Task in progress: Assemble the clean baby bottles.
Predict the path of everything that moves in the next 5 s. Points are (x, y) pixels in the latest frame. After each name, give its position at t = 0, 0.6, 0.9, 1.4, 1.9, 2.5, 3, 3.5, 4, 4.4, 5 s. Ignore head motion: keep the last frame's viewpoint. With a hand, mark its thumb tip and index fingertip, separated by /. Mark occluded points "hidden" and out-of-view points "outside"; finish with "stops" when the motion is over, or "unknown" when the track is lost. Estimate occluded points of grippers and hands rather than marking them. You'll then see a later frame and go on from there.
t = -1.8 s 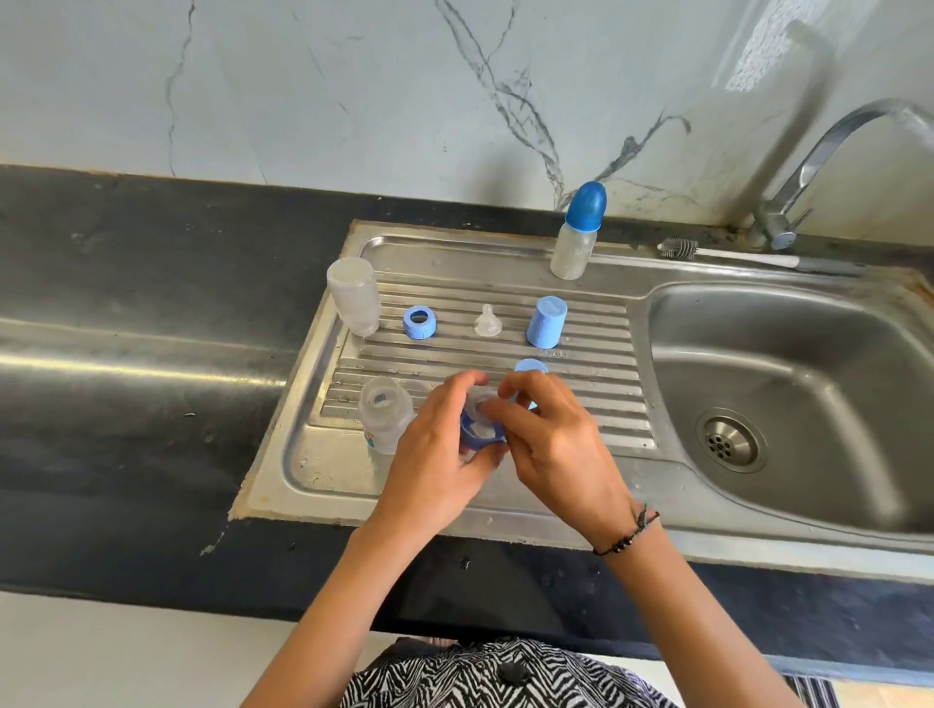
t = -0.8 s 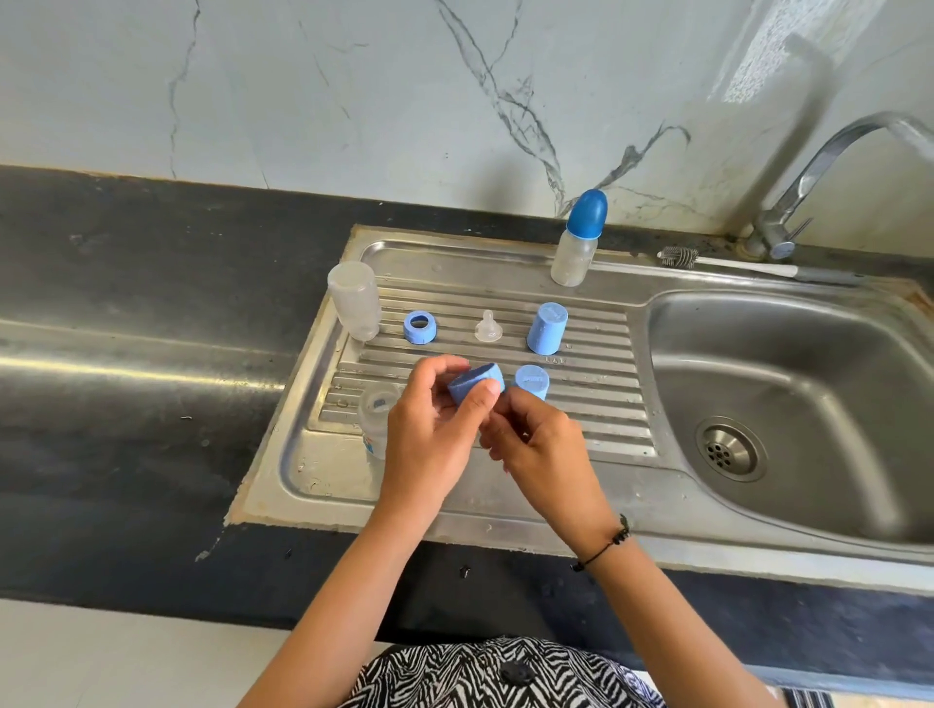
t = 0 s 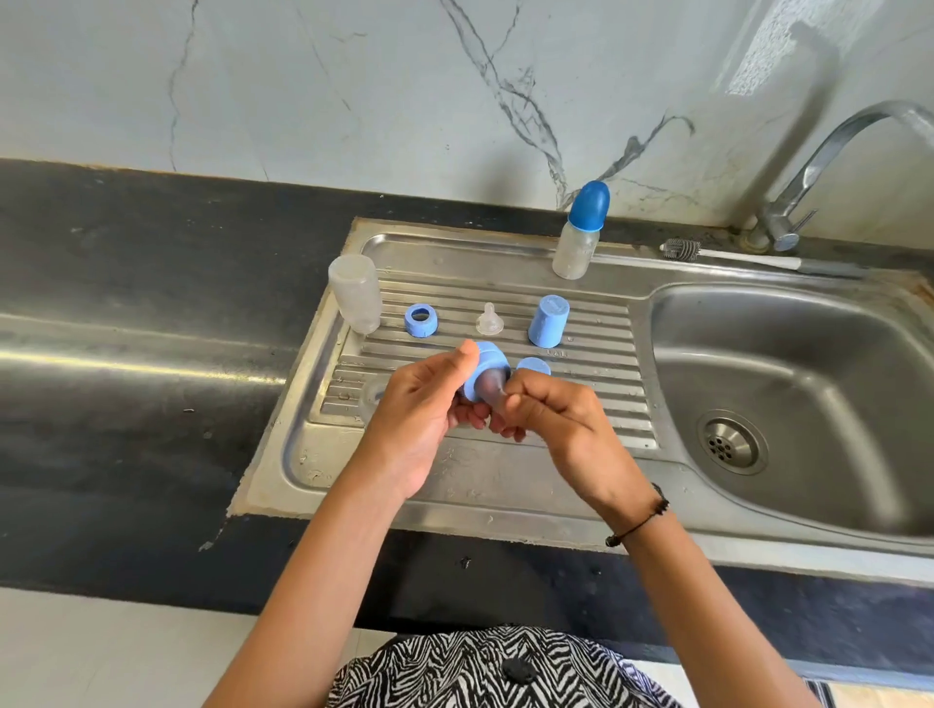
clear baby bottle with cartoon print: (372, 400) (372, 400) (372, 400) (372, 400) (372, 400) (372, 400) (372, 400) (376, 405) (378, 408) (431, 424) (475, 417)
blue screw ring: (485, 371) (462, 370) (454, 376) (457, 384) (453, 366) (467, 389) (492, 431) (417, 412) (396, 371) (439, 380) (475, 368)
clear bottle nipple: (493, 387) (484, 382) (482, 384) (478, 385) (476, 365) (487, 380) (478, 392) (429, 374) (403, 353) (441, 348) (475, 338)
left hand: (480, 338)/(502, 384) (456, 355)/(482, 365) (486, 380)/(486, 368) (488, 398)/(483, 375) (485, 382)/(479, 363) (505, 394)/(493, 356) (488, 387)/(502, 413) (400, 364)/(390, 350) (420, 416)/(385, 366) (459, 427)/(455, 378) (507, 408)/(486, 369)
right hand: (503, 399)/(501, 429) (463, 410)/(489, 367) (489, 378)/(481, 362) (493, 376)/(482, 379) (484, 361)/(486, 357) (487, 401)/(481, 365) (530, 376)/(525, 336) (417, 421)/(412, 378) (399, 385)/(382, 347) (454, 380)/(416, 352) (455, 377)/(473, 352)

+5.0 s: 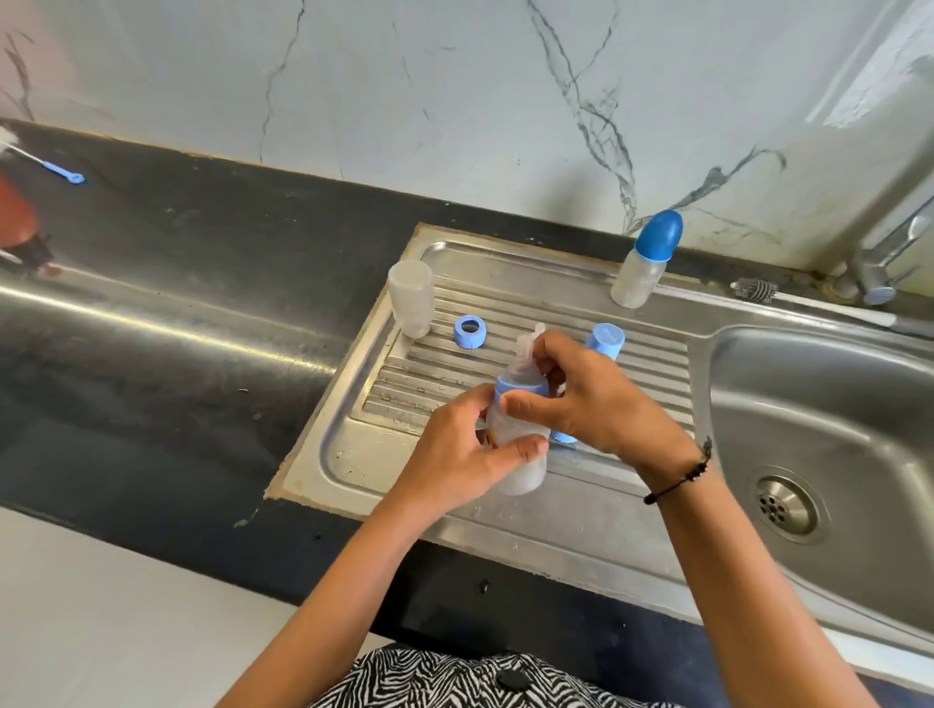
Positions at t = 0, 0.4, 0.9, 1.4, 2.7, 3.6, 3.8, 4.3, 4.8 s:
clear baby bottle with cartoon print: (518, 447) (528, 448) (527, 439) (525, 436) (506, 434) (491, 402) (502, 400) (507, 408) (528, 388)
blue screw ring: (521, 391) (530, 383) (531, 377) (532, 377) (515, 393) (517, 384) (532, 390) (544, 399) (555, 378)
clear bottle nipple: (525, 361) (533, 350) (536, 344) (541, 344) (521, 366) (539, 378) hidden hidden hidden
light blue bottle cap: (563, 435) (563, 435) (563, 435) (563, 435) (567, 416) (595, 363) (580, 376) (596, 384) (600, 364)
left hand: (550, 438)/(532, 394) (557, 433)/(540, 396) (565, 421)/(540, 382) (566, 421)/(538, 385) (543, 434)/(510, 390) (516, 420)/(499, 352) (529, 423)/(521, 354) (556, 439)/(560, 399) (564, 407)/(551, 352)
right hand: (500, 398)/(521, 375) (500, 397)/(531, 362) (527, 387)/(531, 333) (532, 386)/(534, 330) (562, 425)/(559, 381) (596, 391)/(600, 340) (584, 403)/(574, 358) (593, 408)/(572, 356) (668, 334)/(590, 373)

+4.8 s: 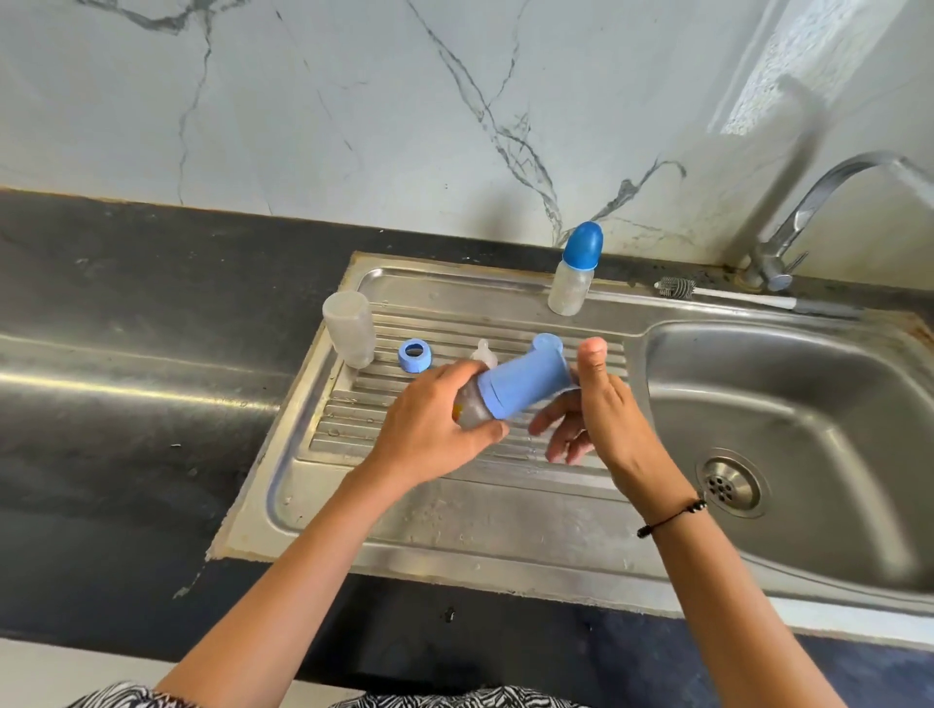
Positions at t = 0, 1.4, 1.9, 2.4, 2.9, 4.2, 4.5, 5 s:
clear baby bottle with cartoon print: (470, 407) (497, 278) stops
blue screw ring: (495, 394) (502, 258) stops
light blue bottle cap: (531, 377) (506, 235) stops
plain frosted baby bottle: (350, 328) (350, 328) (350, 328) (334, 338) (347, 382) (391, 419) (392, 436) (390, 444)
blue screw ring: (414, 355) (414, 355) (414, 355) (407, 355) (419, 354) (448, 382) (460, 393) (465, 408)
left hand: (507, 421)/(490, 368) (494, 292)/(485, 256) (413, 308)/(416, 265) (311, 328)/(298, 309) (303, 377)/(325, 383) (426, 457)/(385, 408) (418, 468)/(378, 413) (416, 478)/(363, 399)
right hand: (590, 341)/(528, 385) (499, 284)/(517, 261) (466, 298)/(476, 283) (409, 350)/(398, 325) (425, 356)/(413, 341) (438, 372)/(446, 367) (453, 391)/(459, 377) (455, 406)/(457, 389)

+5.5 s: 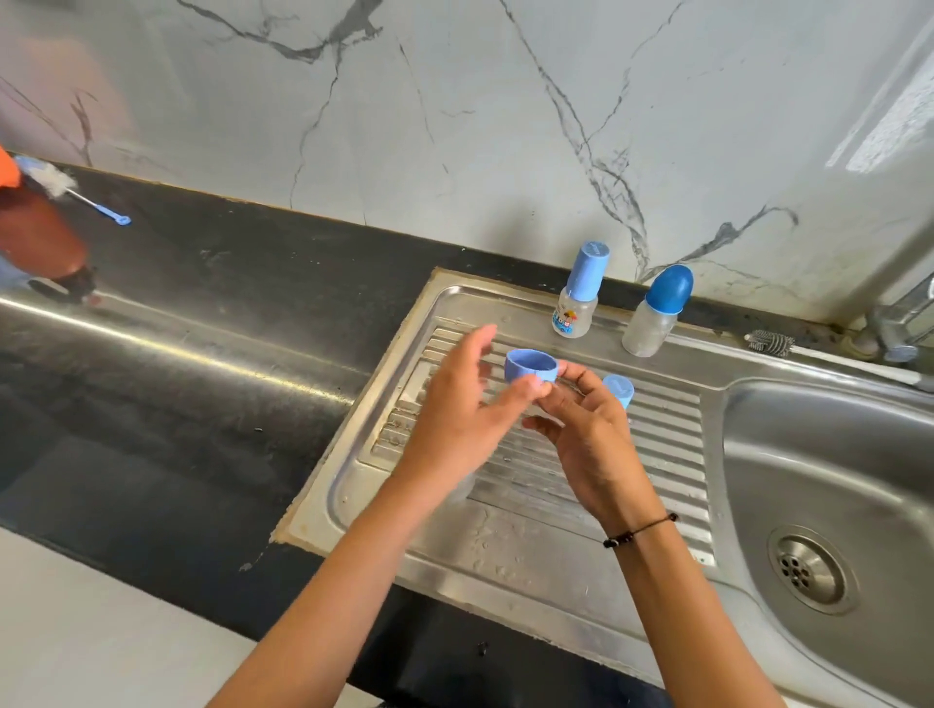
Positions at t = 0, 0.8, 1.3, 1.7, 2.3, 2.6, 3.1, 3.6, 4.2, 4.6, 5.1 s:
plain frosted baby bottle: (461, 486) (461, 486) (461, 486) (461, 486) (461, 486) (461, 486) (461, 486) (461, 486) (461, 486) (445, 470) (478, 489)
blue screw ring: (531, 368) (514, 384) (547, 406) (568, 428) (557, 435) (546, 399) (578, 373) (569, 369) (535, 389) (472, 435) (488, 453)
clear bottle nipple: hidden hidden (598, 457) (596, 409) (560, 422) (554, 426) (558, 406) (562, 388) (569, 396) (499, 423) (501, 433)
left hand: (546, 374)/(507, 328) (549, 379)/(516, 355) (571, 404)/(558, 379) (596, 438)/(575, 397) (582, 451)/(550, 356) (566, 406)/(560, 385) (563, 348)/(589, 368) (558, 333)/(580, 376) (498, 373)/(520, 378) (462, 486)/(430, 406) (504, 497)/(495, 435)
right hand: (533, 391)/(537, 370) (551, 377)/(545, 372) (601, 464)/(586, 434) (600, 419)/(608, 406) (583, 433)/(566, 417) (563, 440)/(564, 432) (576, 398)/(569, 426) (567, 389)/(554, 420) (531, 403)/(541, 365) (485, 442)/(468, 401) (508, 441)/(453, 436)

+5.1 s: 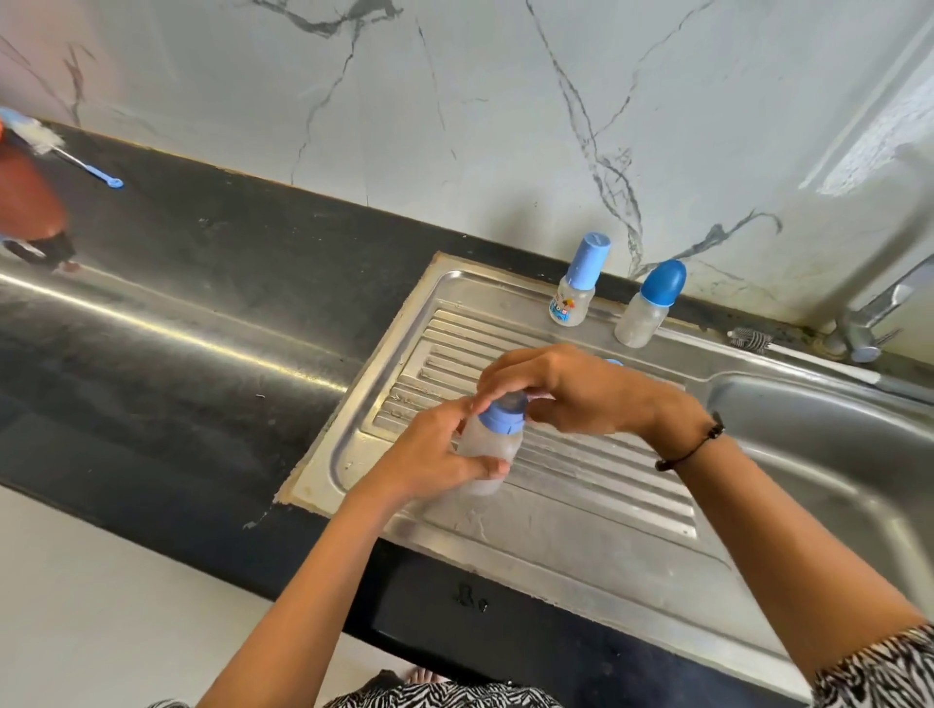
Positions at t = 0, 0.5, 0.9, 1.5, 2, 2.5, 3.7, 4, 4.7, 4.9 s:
plain frosted baby bottle: (489, 450) (513, 429) (507, 438) (518, 433) (523, 440) (528, 450) (509, 403) (505, 404) (510, 399) (515, 386)
blue screw ring: (502, 415) (541, 391) (534, 402) (548, 400) (545, 399) (550, 395) (531, 378) (532, 387) (537, 382) (531, 361)
clear bottle nipple: (511, 400) (561, 368) (557, 381) (569, 379) (561, 378) (559, 372) (550, 359) hidden hidden hidden
light blue bottle cap: (620, 374) (620, 374) (620, 374) (620, 374) (620, 374) (620, 374) (601, 369) (582, 359) (579, 360) (556, 322)
left hand: (510, 462)/(502, 405) (542, 443)/(519, 404) (540, 453)/(515, 415) (554, 454)/(517, 413) (563, 454)/(522, 421) (567, 449)/(547, 425) (537, 420)/(504, 372) (529, 426)/(501, 370) (541, 424)/(515, 374) (551, 396)/(512, 360)
right hand: (519, 407)/(468, 399) (533, 380)/(518, 362) (514, 396)/(520, 355) (543, 356)/(550, 377) (521, 410)/(528, 373) (517, 400)/(517, 397) (603, 370)/(608, 354) (594, 381)/(582, 341) (562, 339)/(587, 359) (572, 289)/(564, 327)

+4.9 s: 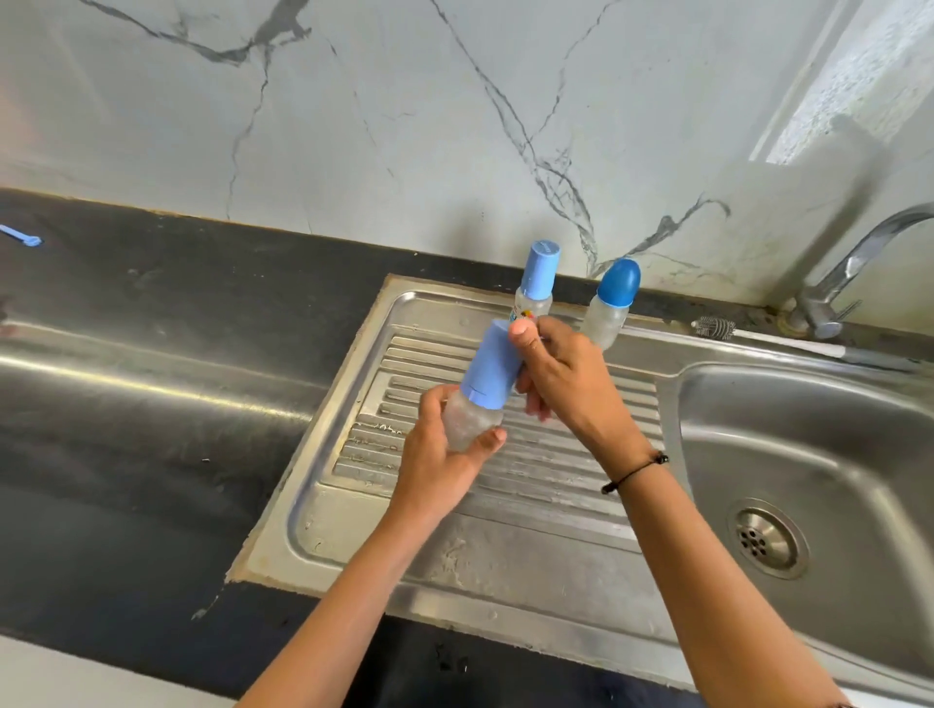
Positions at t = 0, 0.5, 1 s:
plain frosted baby bottle: (468, 422) (463, 318) (453, 299)
blue screw ring: (485, 390) (469, 288) (454, 278)
light blue bottle cap: (498, 355) (470, 245) (452, 234)
left hand: (509, 427)/(466, 391) (490, 304)/(461, 288) (461, 295)/(449, 275)
right hand: (511, 317)/(513, 353) (485, 313)/(482, 275) (475, 294)/(467, 269)

